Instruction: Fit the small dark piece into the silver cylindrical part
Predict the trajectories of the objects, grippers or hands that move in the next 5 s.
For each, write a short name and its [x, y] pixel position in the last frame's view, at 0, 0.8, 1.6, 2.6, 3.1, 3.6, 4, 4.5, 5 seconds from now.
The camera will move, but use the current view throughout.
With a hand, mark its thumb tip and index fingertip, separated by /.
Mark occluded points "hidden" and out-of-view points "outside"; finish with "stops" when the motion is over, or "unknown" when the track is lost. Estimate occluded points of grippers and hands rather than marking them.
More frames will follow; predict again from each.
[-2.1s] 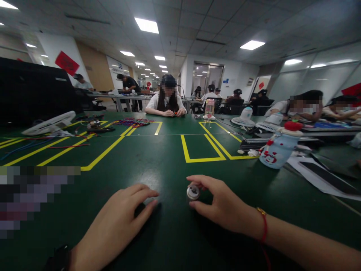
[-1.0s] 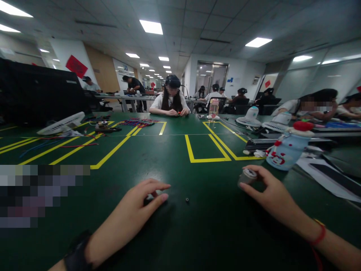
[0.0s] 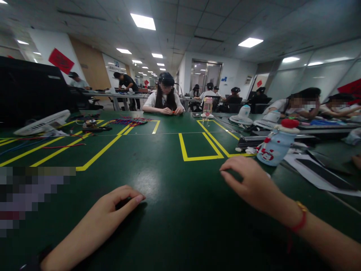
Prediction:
silver cylindrical motor: [258, 183] [258, 183] [185, 193] [211, 185] [247, 181] [247, 181] [247, 181] [247, 181] [230, 180]
small dark piece: hidden hidden [186, 186] [179, 199] [179, 199] [222, 182] [252, 170] [251, 173] hidden
left hand: [145, 196]/[146, 204] [147, 199]/[149, 205] [165, 198]/[171, 191] [164, 191]/[169, 186] [140, 191]/[144, 191] [142, 192]/[143, 196] [144, 189]/[145, 196] stops
right hand: [225, 175]/[222, 174] [270, 178]/[260, 164] [186, 206]/[183, 181] [211, 196]/[206, 176] [238, 183]/[240, 162] [191, 198]/[188, 199] [257, 167]/[254, 169] [254, 169]/[250, 172] [233, 182]/[226, 170]

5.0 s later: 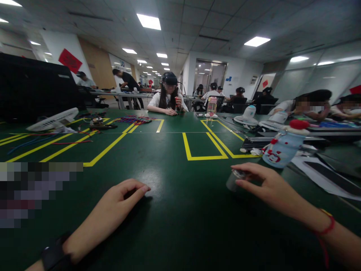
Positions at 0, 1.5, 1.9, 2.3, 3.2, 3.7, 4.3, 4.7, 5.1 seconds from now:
silver cylindrical motor: [235, 180] [204, 189] [257, 178] [257, 179] [257, 179] [257, 179] [186, 188] [188, 188] [199, 185]
small dark piece: hidden hidden [179, 197] [179, 197] [179, 197] [179, 197] [188, 183] [188, 183] [186, 188]
left hand: [150, 187]/[151, 194] [178, 194]/[182, 190] [149, 191]/[154, 188] [151, 190]/[155, 189] [152, 190]/[154, 193] [152, 191]/[155, 193] [156, 189]/[161, 189] [187, 177]/[190, 182] [185, 197]/[188, 194]
right hand: [239, 183]/[231, 169] [203, 199]/[202, 178] [251, 184]/[255, 167] [180, 200]/[177, 199] [262, 160]/[259, 161] [263, 178]/[255, 163] [186, 203]/[181, 177] [189, 202]/[185, 181] [200, 195]/[197, 176]

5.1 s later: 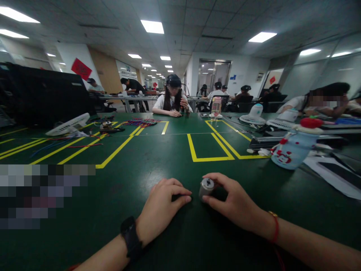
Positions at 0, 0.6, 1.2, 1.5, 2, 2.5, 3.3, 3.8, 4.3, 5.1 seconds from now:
silver cylindrical motor: [206, 188] [272, 181] [272, 181] [272, 181] [272, 181] [240, 178] [194, 190] [225, 180] [274, 179] [274, 181]
small dark piece: [193, 189] [190, 198] hidden hidden hidden hidden [194, 183] [188, 197] stops
left hand: [191, 199]/[194, 196] [144, 185]/[146, 179] [147, 186]/[148, 182] [146, 187]/[148, 183] [146, 188]/[148, 183] [147, 187]/[150, 185] [193, 177]/[196, 179] [175, 187]/[179, 180] [140, 189]/[145, 185] [147, 191]/[150, 189]
right hand: [207, 198]/[203, 178] [237, 188]/[236, 171] [278, 167]/[278, 166] [277, 172]/[277, 173] [281, 170]/[277, 173] [246, 178]/[239, 164] [195, 201]/[193, 184] [225, 186]/[223, 169] [270, 182]/[275, 170] [269, 164]/[268, 163]

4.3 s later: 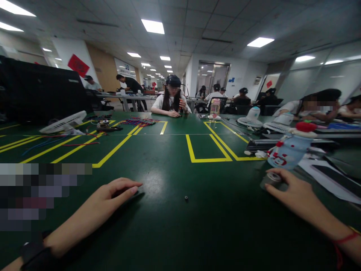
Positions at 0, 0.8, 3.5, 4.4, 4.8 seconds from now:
silver cylindrical motor: [270, 181] [270, 182] [270, 182] [252, 180] [197, 191]
small dark piece: [186, 198] [186, 198] [186, 198] [193, 189] [196, 185]
left hand: [138, 189]/[143, 186] [144, 192]/[148, 189] stops
right hand: [267, 183]/[271, 171] [266, 166]/[265, 164] unknown

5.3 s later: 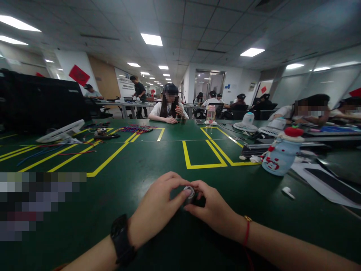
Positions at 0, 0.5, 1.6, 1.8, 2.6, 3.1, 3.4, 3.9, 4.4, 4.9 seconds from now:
silver cylindrical motor: [189, 196] [196, 193] [257, 183] [257, 183] [257, 183] [257, 183] [257, 183] [183, 200] [186, 197] [197, 190]
small dark piece: hidden hidden [181, 205] [181, 205] hidden hidden hidden hidden [185, 191] hidden
left hand: [189, 190]/[193, 190] [182, 205]/[185, 204] [151, 198]/[156, 197] [151, 198]/[157, 198] [151, 197]/[154, 199] [151, 199]/[154, 201] [151, 199]/[155, 202] [153, 201]/[157, 203] [184, 188]/[187, 192] [183, 203]/[186, 206]
right hand: [187, 209]/[185, 191] [197, 202]/[195, 184] [253, 178]/[255, 163] [230, 190]/[226, 178] [268, 170]/[267, 171] [265, 175]/[257, 175] [262, 181]/[253, 171] [185, 205]/[178, 188] [188, 211]/[184, 188] [197, 200]/[196, 181]

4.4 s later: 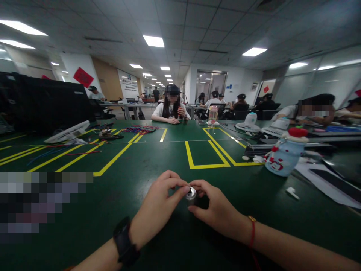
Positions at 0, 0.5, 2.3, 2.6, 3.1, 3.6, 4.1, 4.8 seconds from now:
silver cylindrical motor: [191, 196] [201, 190] [266, 186] [247, 180] [189, 197] [193, 196] [253, 178] [270, 186]
small dark piece: [190, 190] hidden hidden hidden [189, 191] [188, 197] [187, 204] hidden
left hand: [189, 187]/[192, 192] [188, 202]/[191, 205] [158, 199]/[159, 201] [158, 199]/[160, 200] [168, 196]/[171, 193] [183, 186]/[185, 190] [174, 193]/[178, 190] [154, 196]/[155, 190]
right hand: [193, 210]/[189, 187] [201, 199]/[201, 180] [272, 179]/[265, 171] [247, 179]/[242, 169] [188, 211]/[189, 182] [193, 209]/[191, 191] [250, 180]/[253, 168] [186, 217]/[180, 205]

